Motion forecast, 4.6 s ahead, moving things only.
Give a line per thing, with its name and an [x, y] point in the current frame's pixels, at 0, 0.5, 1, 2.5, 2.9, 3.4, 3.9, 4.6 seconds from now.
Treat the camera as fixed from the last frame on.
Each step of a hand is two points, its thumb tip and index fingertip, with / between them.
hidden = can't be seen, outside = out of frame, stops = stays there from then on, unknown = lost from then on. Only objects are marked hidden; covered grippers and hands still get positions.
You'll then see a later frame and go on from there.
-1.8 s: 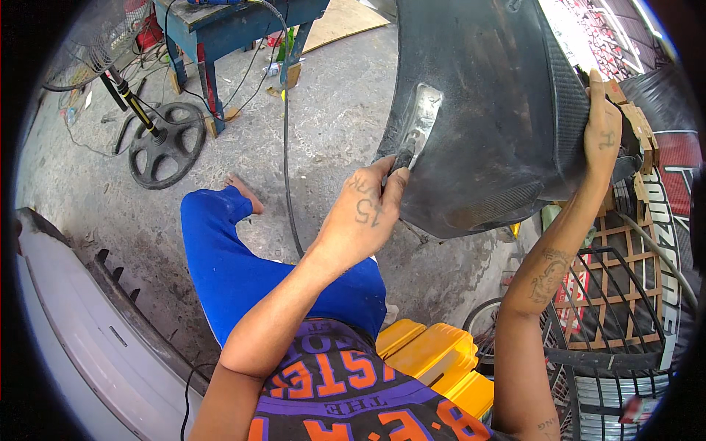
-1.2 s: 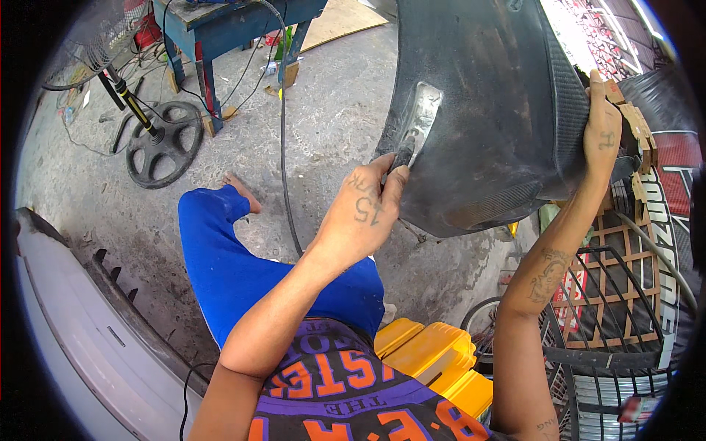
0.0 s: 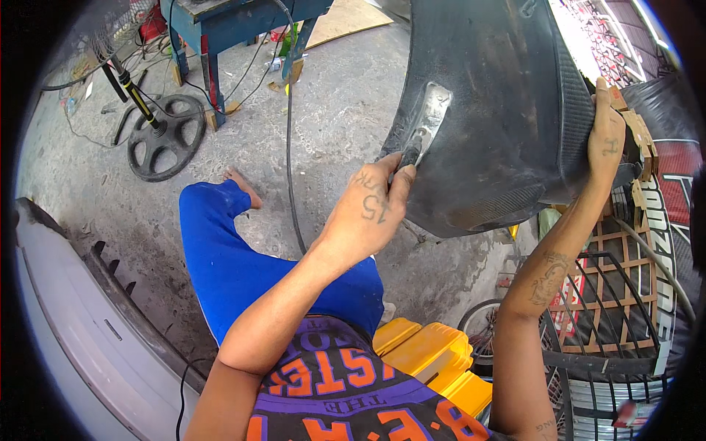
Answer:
black plastic car bumper: [499, 117] [502, 115] [503, 114] [507, 108] [512, 105] [520, 105] stops
right hand: [600, 97]/[598, 73] [600, 105]/[601, 73] [602, 104]/[601, 76] [604, 108]/[606, 75] [608, 106]/[606, 79] [612, 110]/[610, 84] stops

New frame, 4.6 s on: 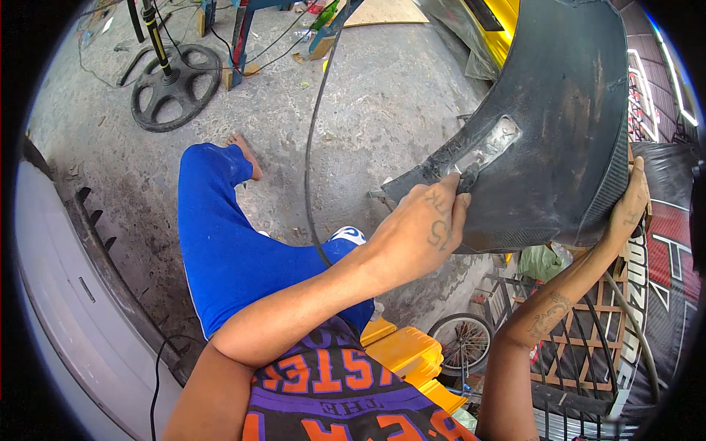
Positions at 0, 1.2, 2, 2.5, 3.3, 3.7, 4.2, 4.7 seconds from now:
black rotary tool handpiece with flexible shaft: [467, 181] [464, 183] [470, 178] [457, 187] [462, 178] [456, 176] stops
black plastic car bumper: [554, 147] [555, 146] [553, 142] [551, 146] [543, 148] [539, 148] [526, 147] [530, 150]
left hand: [464, 198]/[456, 199] [459, 199]/[452, 200] [465, 198]/[459, 188] [455, 203]/[447, 198] [461, 194]/[451, 183] [458, 189]/[447, 182] [453, 189]/[442, 179] [453, 187]/[437, 171]
right hand: [632, 180]/[637, 156] [632, 178]/[637, 153] [630, 176]/[636, 151] [632, 173]/[634, 154] [630, 174]/[637, 150] [629, 170]/[634, 150] [621, 166]/[629, 139] [631, 161]/[632, 145]

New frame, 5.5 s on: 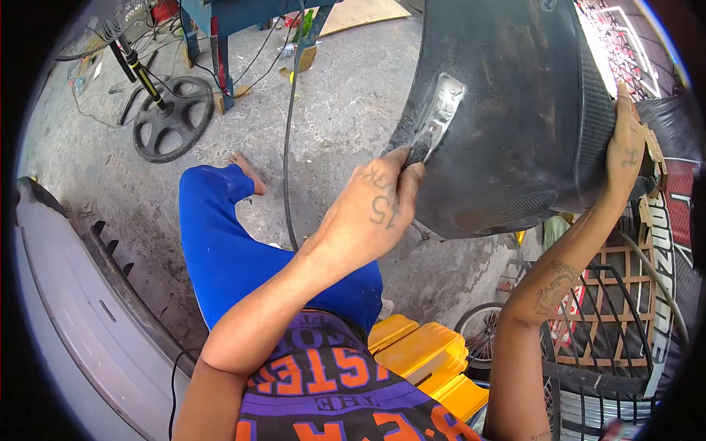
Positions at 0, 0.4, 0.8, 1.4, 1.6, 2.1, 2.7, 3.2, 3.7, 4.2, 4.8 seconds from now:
black rotary tool handpiece with flexible shaft: [418, 152] [420, 154] [419, 152] [427, 156] [427, 155] [429, 155] [426, 154] [434, 158] [420, 161] [420, 160] [414, 156]
black plastic car bumper: [511, 112] [512, 112] [514, 111] [522, 111] [522, 111] [524, 110] [532, 107] [540, 108] [532, 112] [513, 115] [510, 116]
left hand: [417, 169]/[410, 165] [419, 169]/[408, 159] [418, 168]/[411, 163] [428, 170]/[418, 161] [428, 168]/[416, 158] [429, 174]/[418, 164] [421, 173]/[418, 167] [430, 176]/[425, 179] [419, 174]/[415, 167] [423, 178]/[410, 163] [418, 174]/[402, 155]
right hand: [620, 101]/[617, 83] [620, 110]/[617, 81] [621, 114]/[619, 81] [626, 117]/[626, 87] [626, 117]/[625, 87] [627, 113]/[626, 87] [627, 120]/[627, 89] [631, 119]/[630, 94] [630, 122]/[629, 92] [624, 93]/[619, 110] [625, 93]/[623, 108]

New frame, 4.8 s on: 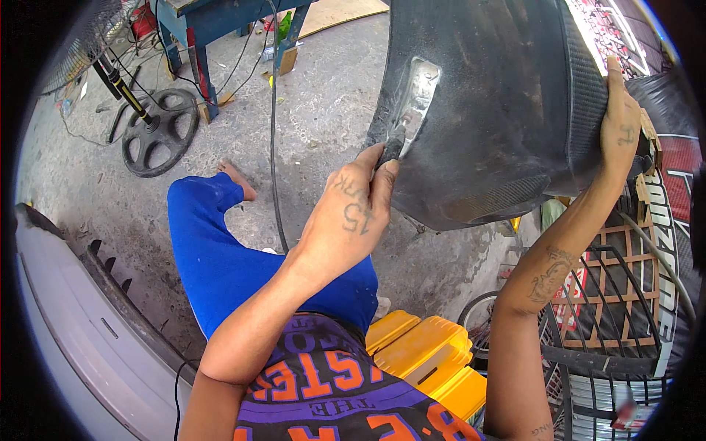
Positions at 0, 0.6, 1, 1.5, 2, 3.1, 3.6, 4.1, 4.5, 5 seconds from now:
black rotary tool handpiece with flexible shaft: [392, 149] [392, 146] [394, 146] [393, 141] [391, 140] [399, 139] stops
left hand: [397, 167]/[381, 149] [398, 164]/[382, 148] [397, 159]/[380, 142] [398, 157]/[381, 141] [395, 157]/[379, 145] [401, 157]/[393, 157] [403, 159]/[395, 157] [405, 159]/[392, 153] stops
right hand: [612, 66]/[612, 83] [610, 65]/[606, 79] [613, 68]/[611, 80] [613, 64]/[605, 84] [611, 78]/[607, 57] [614, 93]/[614, 55] [616, 91]/[616, 53] [614, 87]/[613, 60] [615, 90]/[614, 60] [618, 89]/[616, 53]

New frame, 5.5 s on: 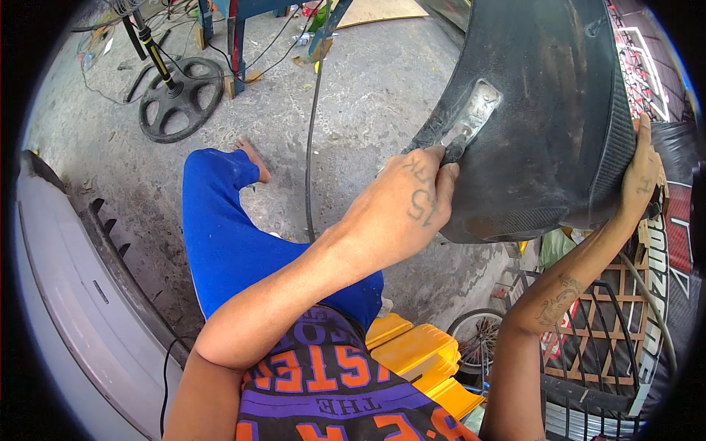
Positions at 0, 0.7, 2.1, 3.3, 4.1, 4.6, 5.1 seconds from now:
black rotary tool handpiece with flexible shaft: [452, 153] [446, 154] [446, 164] [426, 173] [428, 163] [439, 162] [420, 153]
black plastic car bumper: [541, 123] [542, 121] [560, 128] [535, 132] [515, 124] [516, 135] [511, 131]
left hand: [453, 172]/[439, 162] [448, 170]/[437, 158] [444, 178]/[439, 180] [428, 189]/[417, 169] [428, 184]/[416, 165] [437, 181]/[425, 159] [424, 173]/[407, 148]
right hand: [641, 141]/[648, 105] [640, 142]/[644, 111] [645, 151]/[647, 126] [640, 146]/[643, 118] [632, 126]/[633, 98] [644, 142]/[628, 138] [638, 106]/[627, 127]

